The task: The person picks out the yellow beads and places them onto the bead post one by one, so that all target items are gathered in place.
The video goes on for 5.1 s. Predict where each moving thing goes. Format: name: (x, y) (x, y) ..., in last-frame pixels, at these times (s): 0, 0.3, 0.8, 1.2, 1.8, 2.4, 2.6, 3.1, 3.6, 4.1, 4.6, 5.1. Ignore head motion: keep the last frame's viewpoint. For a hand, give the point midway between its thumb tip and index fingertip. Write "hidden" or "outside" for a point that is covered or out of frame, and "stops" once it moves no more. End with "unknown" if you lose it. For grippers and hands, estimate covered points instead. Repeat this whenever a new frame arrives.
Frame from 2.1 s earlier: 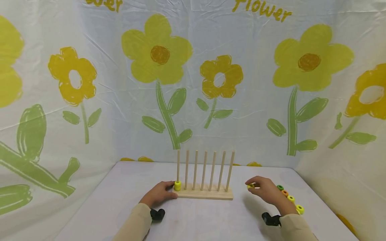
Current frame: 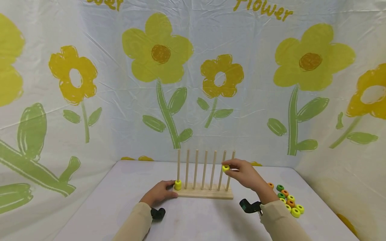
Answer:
yellow bead: (226, 168) (221, 166) (214, 161) (209, 159) (202, 154) (195, 149) (193, 148) (186, 147) (181, 146) (179, 146) (179, 147) (179, 162)
right hand: (224, 170) (219, 168) (213, 163) (208, 159) (201, 154) (194, 150) (191, 149) (185, 147) (180, 146) (178, 147) stops

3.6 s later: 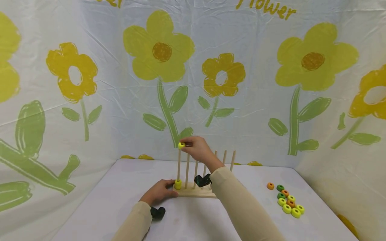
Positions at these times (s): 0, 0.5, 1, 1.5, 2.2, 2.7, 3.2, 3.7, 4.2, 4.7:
yellow bead: (182, 145) (180, 145) (179, 146) (179, 161) (178, 178) stops
right hand: (181, 145) (179, 146) (178, 147) (178, 148) (186, 147) (195, 151) (206, 157) (219, 164) (234, 168) (246, 175)

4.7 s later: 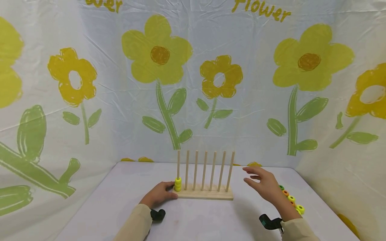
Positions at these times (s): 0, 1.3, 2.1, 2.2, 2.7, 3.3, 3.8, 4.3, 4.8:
yellow bead: (286, 210) (286, 210) (286, 210) (286, 210) (287, 208) (286, 208) (285, 208) (279, 202) (267, 197)
right hand: (245, 175) (269, 193) (281, 203) (282, 204) (285, 208) (286, 211) (285, 211) (278, 205) (265, 199)

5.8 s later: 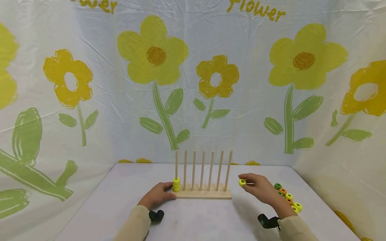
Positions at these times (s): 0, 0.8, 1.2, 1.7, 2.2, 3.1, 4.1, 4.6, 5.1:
yellow bead: (242, 182) (227, 173) (222, 170) (213, 165) (204, 161) (191, 150) (179, 147) (177, 148) (176, 149)
right hand: (241, 183) (227, 175) (221, 171) (212, 166) (203, 162) (190, 152) (178, 147) (176, 148) (175, 149)

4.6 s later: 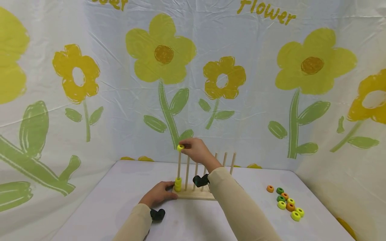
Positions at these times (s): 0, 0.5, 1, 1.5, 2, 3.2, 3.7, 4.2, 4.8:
yellow bead: (180, 147) (180, 149) (178, 176) stops
right hand: (180, 147) (179, 149) (179, 149) (187, 151) (200, 152) (228, 163) (239, 168) (247, 174) (252, 177)

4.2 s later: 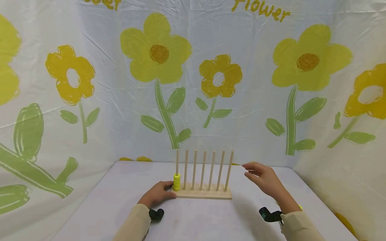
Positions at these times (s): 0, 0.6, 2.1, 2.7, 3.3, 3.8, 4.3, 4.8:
yellow bead: (279, 202) (279, 202) (279, 202) (279, 200) (275, 202) (272, 202) (265, 198) (255, 191)
right hand: (245, 172) (250, 175) (275, 196) (280, 202) (277, 204) (273, 205) (264, 200) (254, 193)

